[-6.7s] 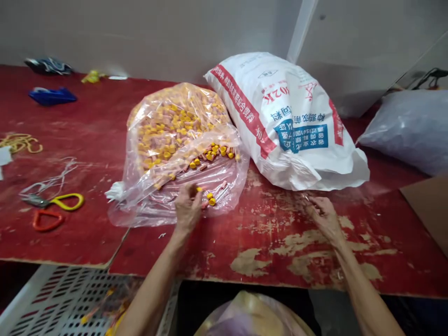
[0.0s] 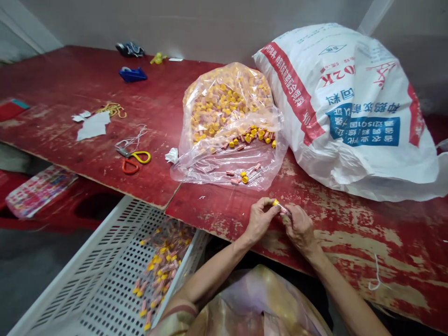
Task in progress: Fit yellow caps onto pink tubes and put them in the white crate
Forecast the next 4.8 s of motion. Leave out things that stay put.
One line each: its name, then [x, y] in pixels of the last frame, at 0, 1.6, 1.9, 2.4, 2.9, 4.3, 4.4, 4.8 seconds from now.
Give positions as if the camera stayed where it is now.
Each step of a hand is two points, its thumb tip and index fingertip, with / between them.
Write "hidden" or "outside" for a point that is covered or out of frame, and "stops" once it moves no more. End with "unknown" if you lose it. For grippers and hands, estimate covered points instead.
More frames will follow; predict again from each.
pink piece with yellow cap: hidden hidden hidden hidden [230, 167] [162, 227] [158, 237] hidden
clear plastic tube: hidden hidden hidden hidden [359, 182] [168, 224] [164, 234] hidden
left hand: [280, 207]/[279, 205] [157, 239]/[162, 237] [201, 187]/[207, 186] [211, 148]/[216, 145] [234, 166]/[233, 163] [170, 223]/[168, 222] [164, 231]/[164, 231] [220, 165]/[223, 165]

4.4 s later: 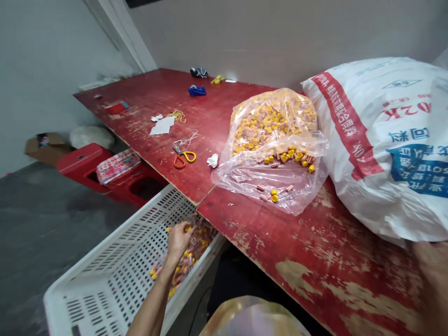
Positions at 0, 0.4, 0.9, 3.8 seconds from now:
left hand: [194, 226]/[193, 225] [256, 177]/[258, 178] [268, 163]/[268, 160] [281, 184]/[277, 185]

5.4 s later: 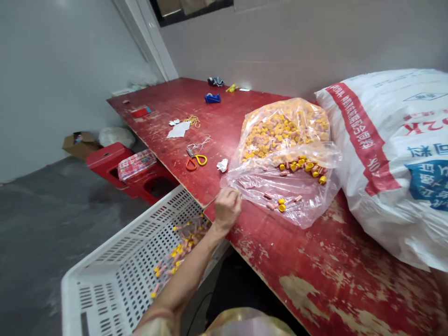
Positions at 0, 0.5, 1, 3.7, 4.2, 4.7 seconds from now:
pink piece with yellow cap: hidden hidden hidden [276, 199] [331, 268] [314, 252]
clear plastic tube: hidden hidden hidden hidden [350, 281] [350, 263]
left hand: [239, 195]/[242, 196] [264, 166]/[265, 164] [280, 189]/[274, 191] [277, 200]/[273, 198] [334, 264]/[330, 261] [317, 251]/[310, 249]

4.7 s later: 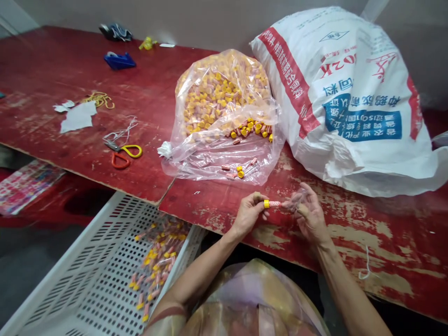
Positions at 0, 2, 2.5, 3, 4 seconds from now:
pink piece with yellow cap: hidden hidden [235, 165] [238, 184] [265, 214]
left hand: [271, 202]/[267, 202] [208, 141]/[214, 141] [235, 165]/[236, 163] [241, 185]/[236, 182] [265, 212]/[258, 210]

